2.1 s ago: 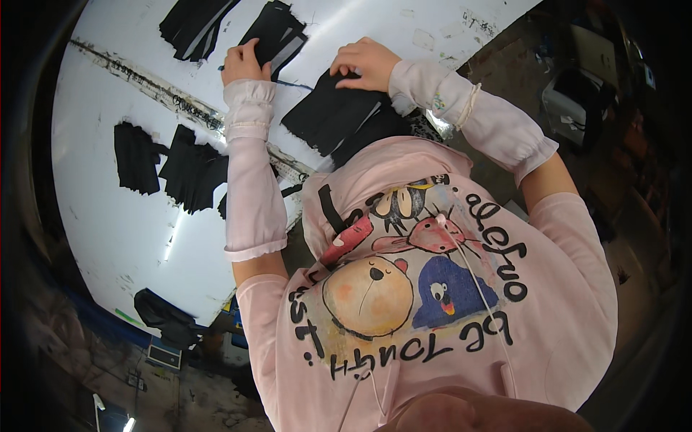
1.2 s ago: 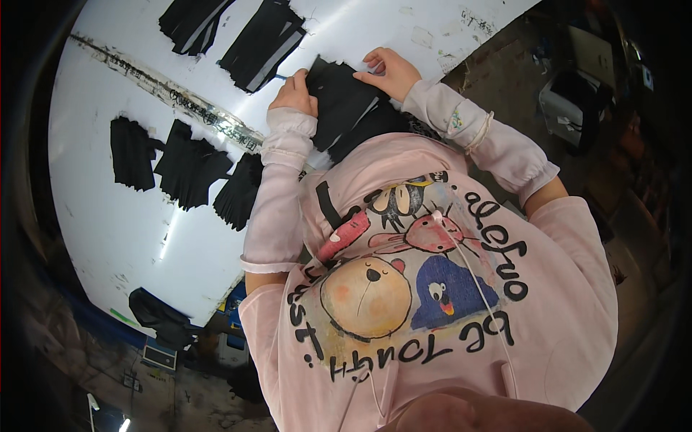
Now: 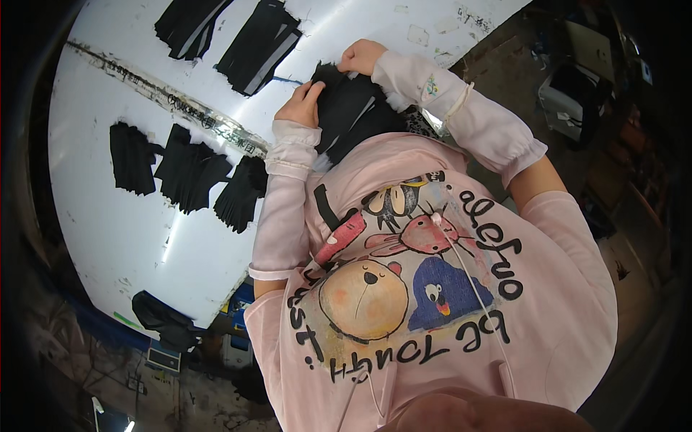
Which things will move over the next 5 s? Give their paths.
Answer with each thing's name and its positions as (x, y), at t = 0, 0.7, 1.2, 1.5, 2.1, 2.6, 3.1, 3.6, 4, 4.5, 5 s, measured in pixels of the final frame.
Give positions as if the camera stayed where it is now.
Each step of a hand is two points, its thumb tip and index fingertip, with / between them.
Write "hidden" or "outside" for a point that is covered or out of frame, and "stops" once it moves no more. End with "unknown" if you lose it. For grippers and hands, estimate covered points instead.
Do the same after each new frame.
small bunch of black fabric strips: (333, 95) (321, 91) (309, 86) (315, 86) (305, 83) (305, 83) (307, 82) (309, 79) (303, 78) stops
left hand: (315, 98)/(317, 83) (319, 96)/(302, 79) (313, 94)/(293, 81) (325, 93)/(306, 90) (313, 93)/(301, 90) (317, 92)/(304, 92) (316, 91)/(304, 91) (317, 88)/(301, 84) (309, 90)/(294, 82) stops
right hand: (336, 72)/(343, 72) (323, 62)/(326, 71) (331, 72)/(342, 67) (318, 72)/(330, 73) (332, 79)/(346, 75) (329, 63)/(334, 68) (320, 78)/(336, 79) (313, 67)/(320, 78) (345, 81)/(338, 79) (329, 72)/(323, 68) (334, 74)/(328, 73)

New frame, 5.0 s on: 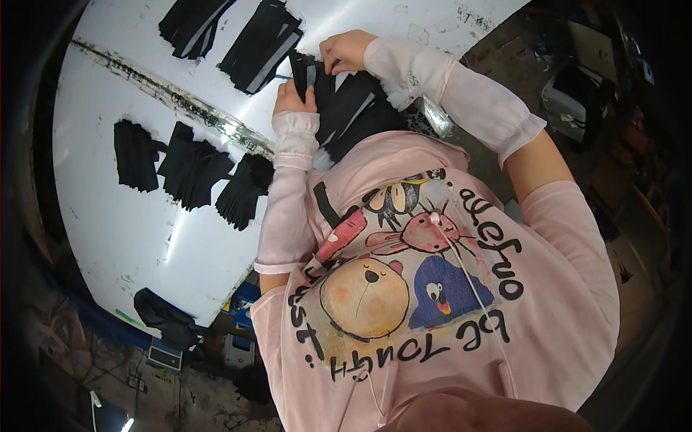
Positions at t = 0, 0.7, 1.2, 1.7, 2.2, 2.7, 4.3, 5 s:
small bunch of black fabric strips: (304, 78) (307, 76) (297, 78) (297, 72) (281, 53) (275, 61) stops
left hand: (310, 88)/(295, 84) (314, 89)/(299, 82) (309, 91)/(295, 84) (305, 79)/(281, 59) (287, 69)/(279, 42) (347, 127)/(322, 108) (339, 120)/(335, 112) (323, 123)/(327, 115)
right hand: (335, 73)/(330, 72) (340, 77)/(335, 76) (327, 79)/(320, 75) (303, 52)/(302, 44) (346, 91)/(334, 69) (392, 95)/(402, 108) (360, 104)/(360, 100) (363, 107)/(358, 99)

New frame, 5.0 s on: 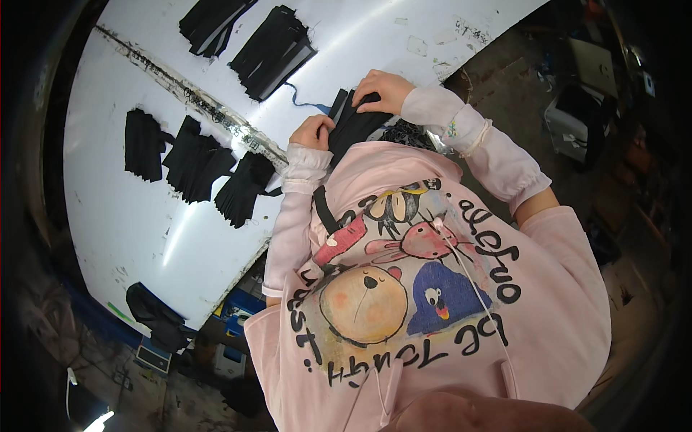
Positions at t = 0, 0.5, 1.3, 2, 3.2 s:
left hand: (324, 127)/(328, 120) (332, 121)/(337, 113) (334, 119)/(332, 105) (337, 116)/(336, 111) (336, 123)/(342, 112)
right hand: (362, 113)/(358, 106) (363, 109)/(360, 105) (363, 106)/(359, 91) (363, 106)/(357, 93) (366, 112)/(361, 106)

